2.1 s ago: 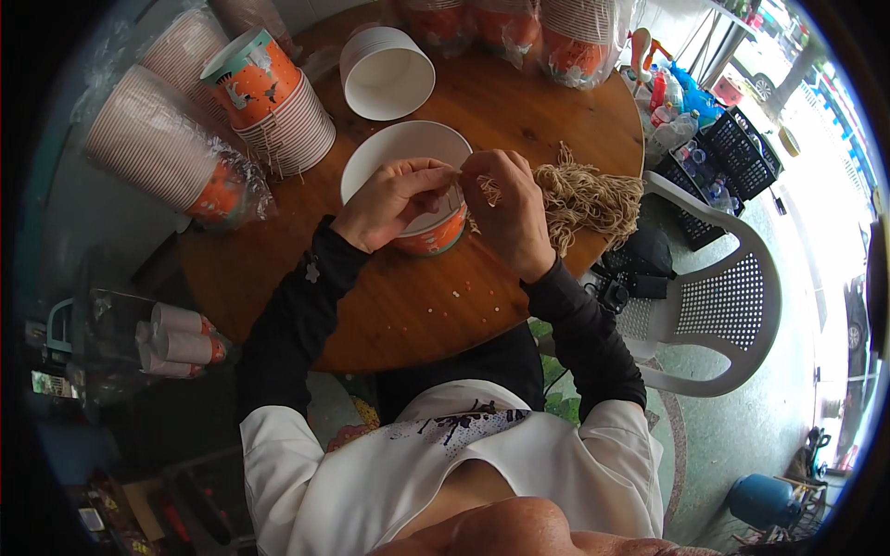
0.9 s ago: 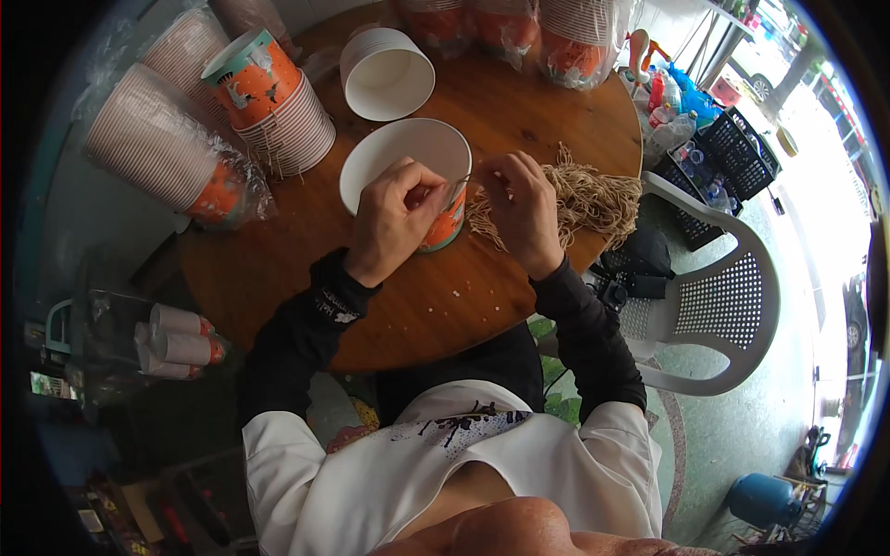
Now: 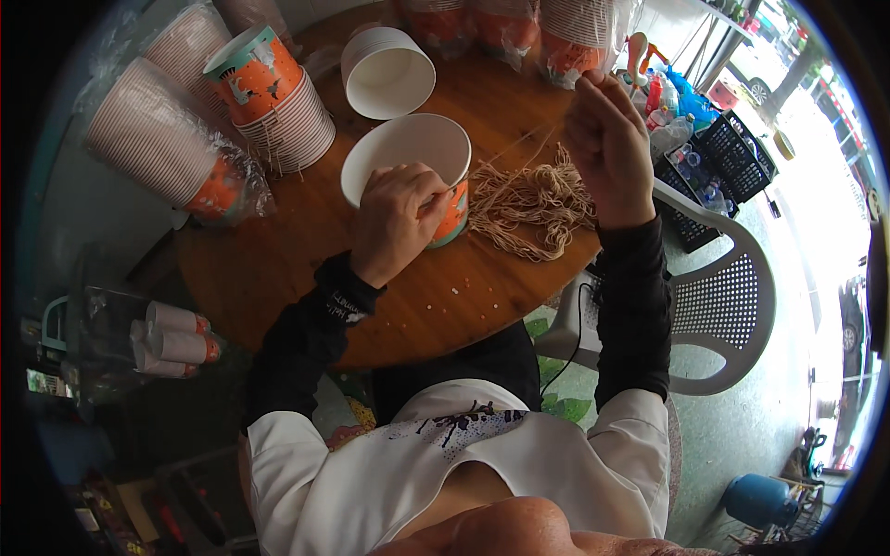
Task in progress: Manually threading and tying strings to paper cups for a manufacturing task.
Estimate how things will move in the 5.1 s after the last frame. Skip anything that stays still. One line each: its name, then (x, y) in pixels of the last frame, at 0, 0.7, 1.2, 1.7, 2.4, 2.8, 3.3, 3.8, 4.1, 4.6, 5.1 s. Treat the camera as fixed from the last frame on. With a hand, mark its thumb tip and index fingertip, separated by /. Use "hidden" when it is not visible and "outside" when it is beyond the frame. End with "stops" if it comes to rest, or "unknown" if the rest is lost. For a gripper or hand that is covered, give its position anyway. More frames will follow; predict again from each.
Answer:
orange printed paper cup: (409, 177) (398, 213) (400, 232) (392, 234) (399, 235) (406, 227) (402, 201) (416, 205) (407, 206) (406, 214) (424, 205)
piece of tan twine: (512, 146) (451, 176) (438, 245) (442, 219) (470, 228) (481, 222) (414, 247) (367, 279) (363, 282) (366, 280) (382, 272)
left hand: (449, 193)/(443, 194) (325, 236)/(329, 236) (411, 207)/(400, 197) (453, 202)/(428, 210) (467, 216)/(461, 208) (469, 230)/(439, 225) (392, 238)/(392, 226) (358, 244)/(374, 221) (352, 249)/(371, 215) (361, 235)/(375, 187) (391, 221)/(406, 190)
right hand: (578, 86)/(576, 81) (597, 97)/(579, 100) (505, 132)/(504, 175) (470, 165)/(481, 205) (478, 219)/(477, 213) (492, 224)/(487, 228) (448, 261)/(452, 253) (398, 303)/(396, 297) (399, 297)/(395, 289) (390, 309)/(388, 301) (385, 313)/(385, 305)

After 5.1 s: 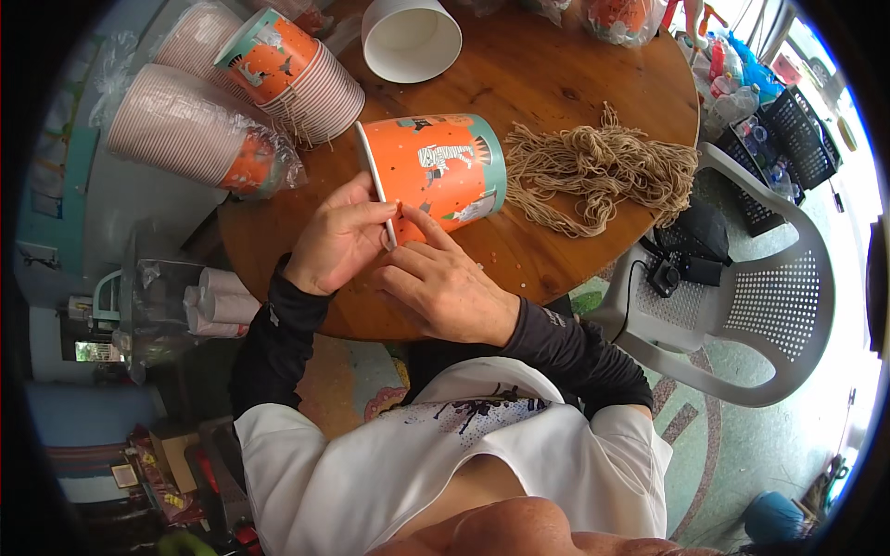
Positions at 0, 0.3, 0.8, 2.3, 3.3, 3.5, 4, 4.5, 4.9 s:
orange printed paper cup: (432, 175) (432, 174) (406, 159) (413, 149) (389, 168) (397, 179) (391, 189) (406, 179) (404, 179)
piece of tan twine: (388, 249) (392, 252) (344, 177) (404, 228) (420, 233) (431, 161) (404, 215) (410, 191) (431, 197)
left hand: (392, 196)/(415, 159) (388, 181)/(418, 160) (405, 199)/(426, 186) (425, 167)/(430, 168) (433, 177)/(432, 175) (427, 179)/(429, 173) (385, 213)/(385, 204) (387, 174)/(388, 164) (399, 204)/(390, 183)
right hand: (392, 292)/(388, 284) (403, 293)/(396, 285) (409, 291)/(386, 273) (434, 195)/(444, 191) (460, 177)/(466, 165) (456, 166)/(449, 148) (427, 225)/(427, 202) (411, 193)/(415, 176) (418, 163)/(426, 159)

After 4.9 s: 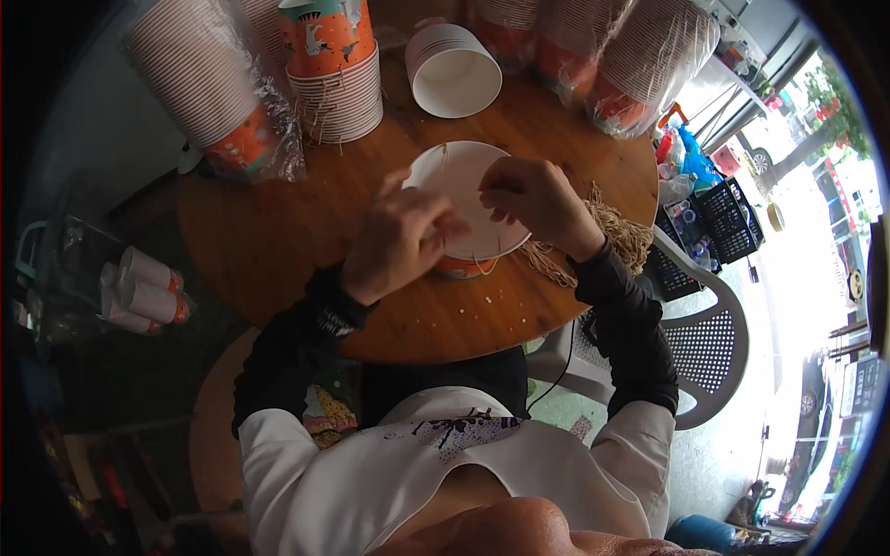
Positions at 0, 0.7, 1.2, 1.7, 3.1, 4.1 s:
piece of tan twine: (487, 229) (468, 208) (471, 185) (473, 176) (454, 175) (464, 180)
left hand: (464, 228)/(460, 207) (456, 184)/(462, 175) (455, 184)/(466, 182) (464, 193)/(470, 196) (450, 193)/(451, 193) (452, 194)/(464, 199)
right hand: (487, 198)/(489, 195) (494, 202)/(490, 199) (489, 196)/(486, 185) (491, 194)/(491, 180) (487, 185)/(483, 168) (495, 188)/(487, 171)

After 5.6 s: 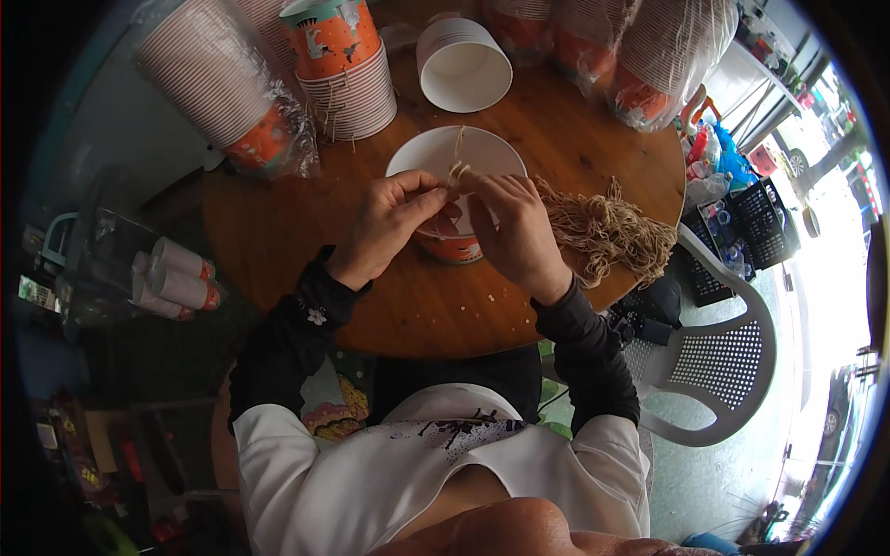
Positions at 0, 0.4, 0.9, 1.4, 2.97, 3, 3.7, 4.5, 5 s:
piece of tan twine: (458, 171) (461, 182) (462, 190) (454, 187) (463, 182) (462, 186) (452, 192) (462, 187) (460, 187)
left hand: (442, 186)/(455, 190) (448, 202)/(461, 208) (459, 218)/(468, 216) (452, 199)/(454, 192) (448, 202)/(454, 193) (447, 203)/(453, 194) (438, 194)/(438, 186) (444, 201)/(445, 197) (447, 213)/(451, 203)
right hand: (473, 207)/(460, 190) (474, 190)/(466, 166) (472, 183)/(466, 170) (466, 190)/(465, 181) (466, 203)/(466, 190) (467, 200)/(468, 187) (460, 218)/(459, 202) (465, 202)/(464, 199) (467, 195)/(464, 188)

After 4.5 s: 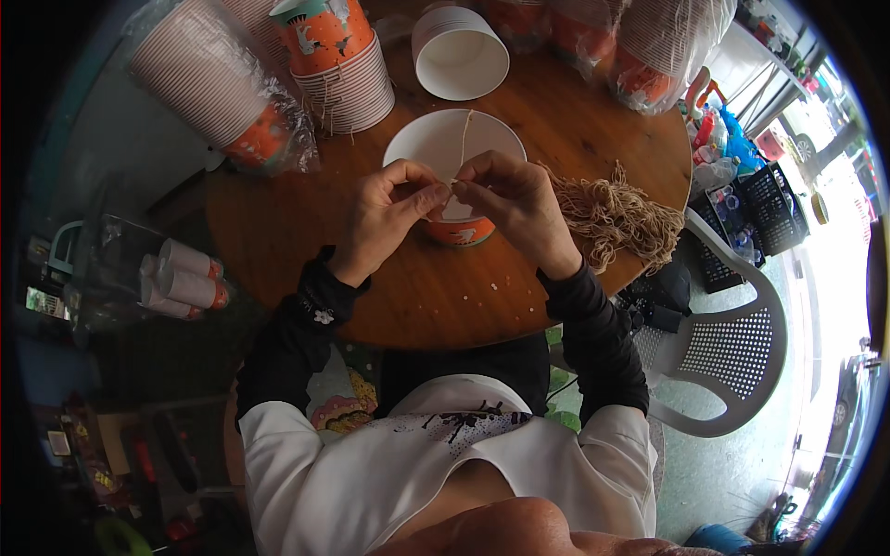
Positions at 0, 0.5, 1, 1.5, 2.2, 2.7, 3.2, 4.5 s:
orange printed paper cup: (455, 177) (454, 177) (454, 186) (456, 190) (461, 191) (456, 195) (460, 197) (453, 204)
piece of tan twine: (458, 174) (456, 174) (453, 193) (462, 182) (467, 179) (456, 184) (463, 194) (467, 190)
left hand: (441, 189)/(441, 185) (444, 201)/(448, 191) (444, 189)/(448, 180) (456, 187)/(462, 192) (456, 181)/(468, 188) (456, 186)/(464, 189) (449, 190)/(458, 189) (456, 195)/(464, 198)
right hand: (461, 189)/(460, 186) (463, 182)/(459, 175) (471, 176)/(466, 172) (478, 171)/(474, 165) (480, 175)/(479, 162) (476, 183)/(476, 172) (479, 188)/(477, 178) (484, 172)/(489, 166)

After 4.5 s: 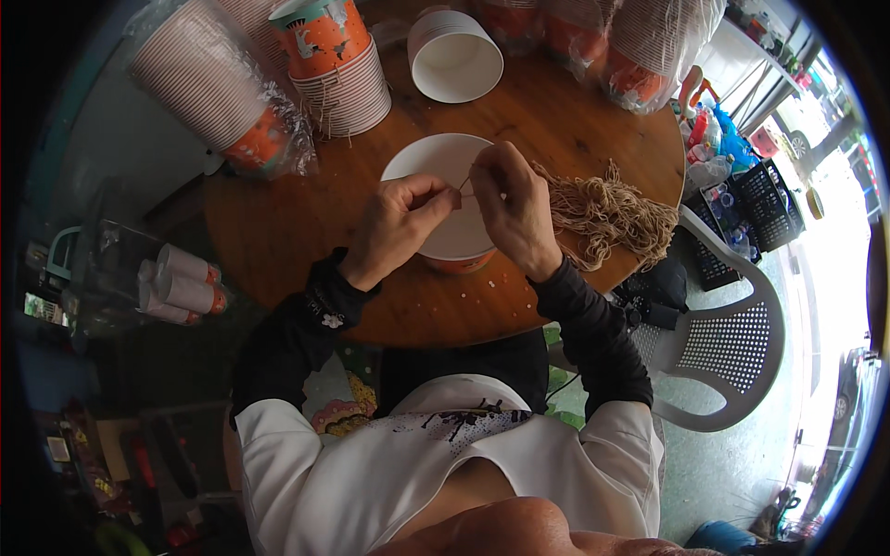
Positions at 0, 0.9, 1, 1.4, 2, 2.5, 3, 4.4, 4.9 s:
orange printed paper cup: (451, 202) (477, 212) (487, 204) (488, 197) (485, 191) (455, 173) (458, 173) (326, 29) (322, 35)
piece of tan twine: (463, 188) (465, 204) (483, 196) (456, 224) (461, 225) (507, 234) (483, 236) hidden hidden
left hand: (453, 193)/(461, 196) (426, 229)/(420, 227) (433, 228)/(426, 224) (443, 228)/(438, 222) (449, 233)/(446, 228) (447, 233)/(453, 221) (441, 229)/(453, 219) (301, 16)/outside (361, 91)/(358, 63)
right hand: (480, 170)/(484, 165) (567, 152)/(569, 146) (566, 156)/(568, 151) (481, 225)/(471, 211) (495, 229)/(493, 218) (546, 213)/(555, 213) (519, 156)/(521, 150) (506, 173)/(505, 166) (524, 163)/(525, 156)

